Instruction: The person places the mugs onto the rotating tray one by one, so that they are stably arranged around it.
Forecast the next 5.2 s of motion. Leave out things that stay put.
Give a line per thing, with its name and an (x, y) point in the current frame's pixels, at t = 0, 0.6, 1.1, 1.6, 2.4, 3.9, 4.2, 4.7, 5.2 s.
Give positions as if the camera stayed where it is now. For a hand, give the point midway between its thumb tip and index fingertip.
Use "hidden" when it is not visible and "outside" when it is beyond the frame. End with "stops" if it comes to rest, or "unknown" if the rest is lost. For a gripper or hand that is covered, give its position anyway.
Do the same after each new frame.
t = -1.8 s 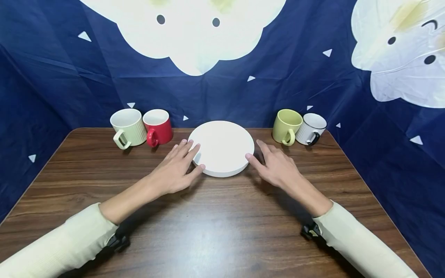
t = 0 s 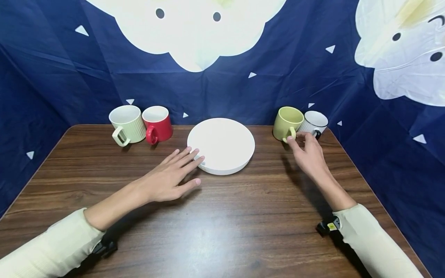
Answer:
yellow-green mug: (288, 124) (288, 124) (288, 124) (288, 123) (288, 124) (281, 120) (278, 121) (275, 123) (272, 126)
right hand: (288, 136) (288, 133) (281, 131) (282, 130) (280, 130) (273, 128) (270, 130) (269, 134) (267, 137)

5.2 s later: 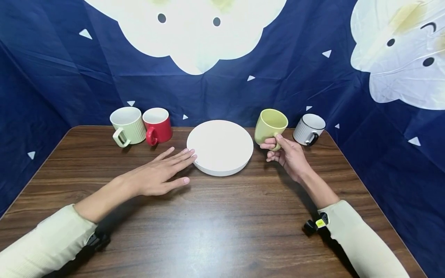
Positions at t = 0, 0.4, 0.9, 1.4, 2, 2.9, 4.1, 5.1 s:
yellow-green mug: (270, 127) (268, 128) (262, 129) (250, 130) (237, 138) (236, 137) (231, 145) (224, 151)
right hand: (265, 138) (263, 140) (261, 141) (249, 142) (241, 147) (244, 142) (244, 146) (239, 153)

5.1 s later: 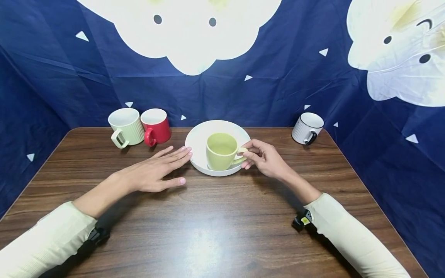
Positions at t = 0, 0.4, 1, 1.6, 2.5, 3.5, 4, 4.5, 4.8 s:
yellow-green mug: (222, 151) (218, 151) (219, 152) (209, 152) stops
right hand: (236, 153) (234, 154) (240, 151) (268, 144) (302, 138) (310, 137) (304, 135) stops

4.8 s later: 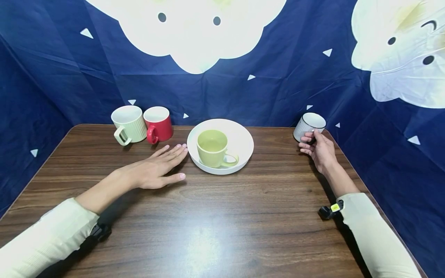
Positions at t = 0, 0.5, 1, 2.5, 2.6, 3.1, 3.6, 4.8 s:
white mug with black rim and handle: (309, 127) (307, 129) (300, 131) (292, 136) (291, 136) (287, 137) (286, 137) (282, 136)
right hand: (306, 132) (306, 136) (302, 139) (297, 145) (296, 146) (293, 148) (292, 148) (290, 148)

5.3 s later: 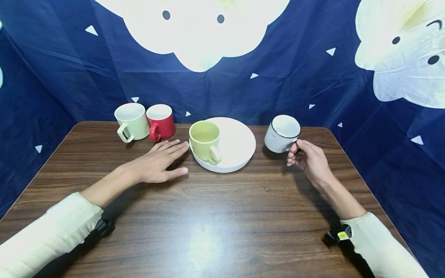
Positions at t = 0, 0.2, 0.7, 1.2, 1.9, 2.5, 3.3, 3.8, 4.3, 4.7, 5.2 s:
white mug with black rim and handle: (282, 134) (282, 133) (280, 133) (275, 131) (271, 130) (269, 129) (266, 130) (261, 131) (254, 133) (250, 135) (246, 136)
right hand: (290, 145) (290, 145) (289, 144) (284, 143) (280, 142) (278, 141) (275, 141) (270, 143) (264, 145) (259, 146) (255, 147)

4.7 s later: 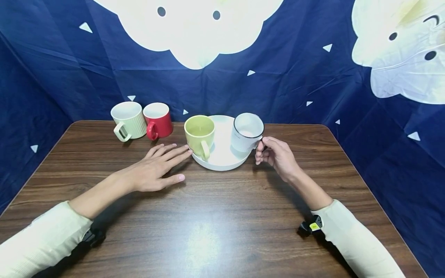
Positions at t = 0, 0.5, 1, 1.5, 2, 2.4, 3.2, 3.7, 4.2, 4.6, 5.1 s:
white mug with black rim and handle: (247, 133) (243, 134) (240, 135) (235, 137) (231, 140) (230, 142) (230, 141) (228, 143) (229, 144) (228, 145) (225, 147)
right hand: (257, 144) (253, 145) (249, 145) (245, 147) (241, 150) (238, 152) (238, 149) (238, 147) (241, 144) stops

